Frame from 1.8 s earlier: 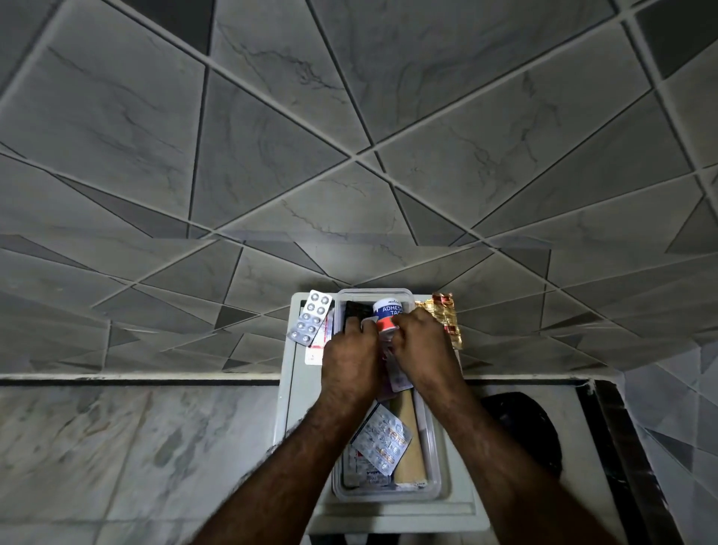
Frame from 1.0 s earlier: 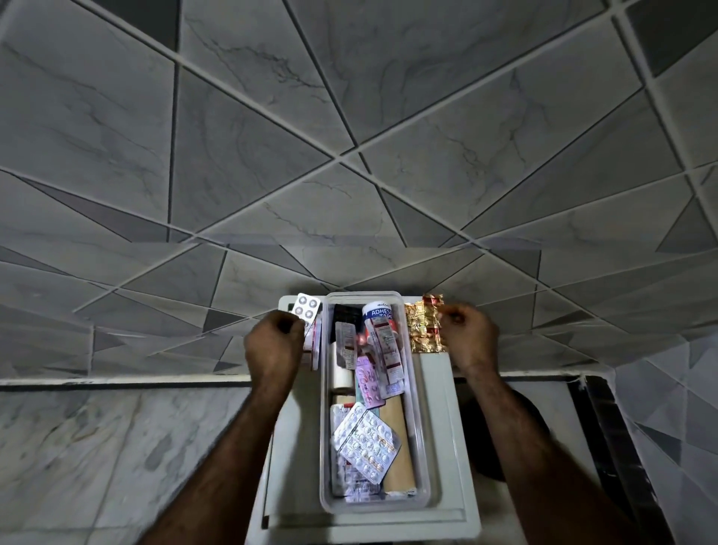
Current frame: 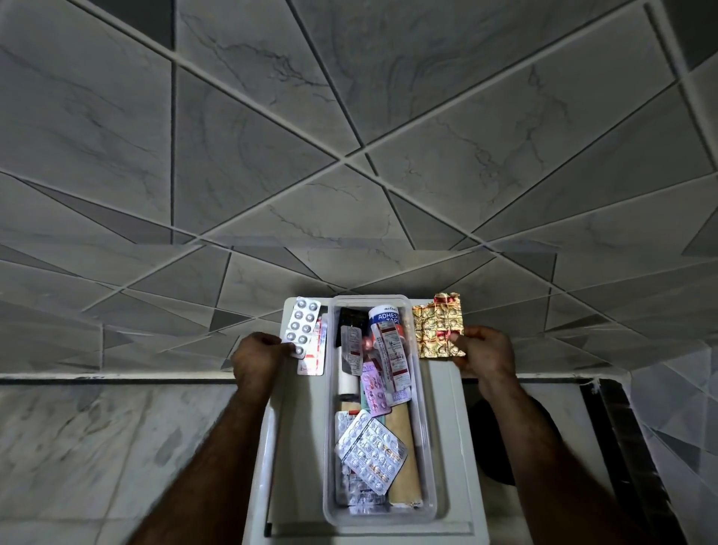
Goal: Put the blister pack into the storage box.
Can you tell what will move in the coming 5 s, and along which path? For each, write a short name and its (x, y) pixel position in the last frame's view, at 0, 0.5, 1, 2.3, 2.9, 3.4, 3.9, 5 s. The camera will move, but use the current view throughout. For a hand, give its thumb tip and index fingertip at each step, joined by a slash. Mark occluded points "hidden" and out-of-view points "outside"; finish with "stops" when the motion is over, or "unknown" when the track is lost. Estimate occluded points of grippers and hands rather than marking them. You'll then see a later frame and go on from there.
silver blister pack of ten round pills: (301, 327) (285, 334) (368, 439) (358, 483) stops
gold foil blister pack: (439, 326) (460, 315) (413, 369) (363, 399) stops
white and red medicine strip: (314, 347) (314, 347) (314, 347) (314, 347) (312, 343) (300, 334) (330, 331) (336, 367)
left hand: (297, 346)/(286, 346) (271, 357)/(274, 355) (341, 460)/(348, 463) (291, 376)/(292, 382) (321, 350)/(301, 354) (306, 341)/(308, 344) (327, 336)/(327, 339) (335, 403)/(332, 366)
right hand: (447, 339)/(453, 336) (483, 330)/(489, 327) (437, 372)/(443, 366) (436, 448)/(434, 453) (422, 409)/(417, 414) (422, 403)/(416, 407) (422, 400)/(415, 407) (403, 350)/(396, 349)

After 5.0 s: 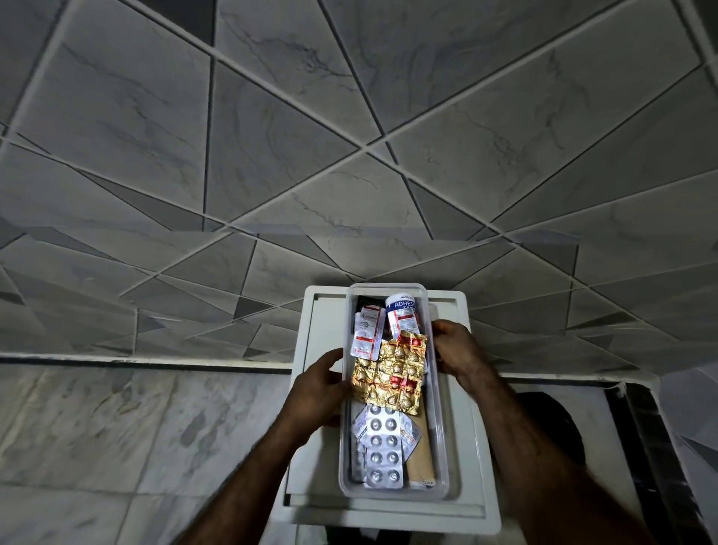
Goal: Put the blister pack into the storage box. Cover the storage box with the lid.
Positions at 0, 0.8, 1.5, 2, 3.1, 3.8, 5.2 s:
clear plastic storage box: (392, 389) (371, 380) (365, 390) (381, 391) (340, 401) hidden hidden
blue-gray textured lid: hidden (430, 392) (467, 377) (457, 358) (388, 382) stops
left hand: (352, 383)/(350, 349) (325, 376)/(329, 341) (322, 384)/(324, 350) (338, 385)/(344, 352) (350, 376)/(337, 366) (338, 367)/(336, 355) (346, 487)/(320, 466)
right hand: (419, 337)/(413, 336) (432, 394)/(435, 397) (491, 359)/(502, 362) (455, 345)/(460, 343) (395, 367)/(401, 344) (425, 379)/(428, 368) (418, 482)/(440, 464)

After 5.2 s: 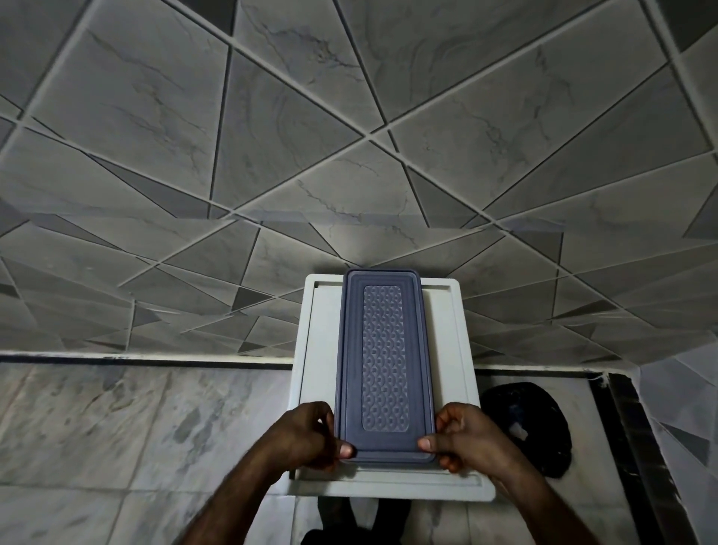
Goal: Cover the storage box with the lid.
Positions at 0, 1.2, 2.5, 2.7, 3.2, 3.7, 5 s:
left hand: (351, 455)/(325, 437) (354, 354)/(337, 357) (349, 263)/(348, 278) (346, 267)/(344, 283) (343, 301)/(336, 320) (340, 356)/(337, 378) (360, 343)/(341, 326)
right hand: (418, 450)/(438, 434) (415, 344)/(426, 355) (414, 262)/(411, 285) (416, 270)/(412, 290) (420, 300)/(421, 319) (428, 355)/(427, 372) (423, 369)/(432, 366)

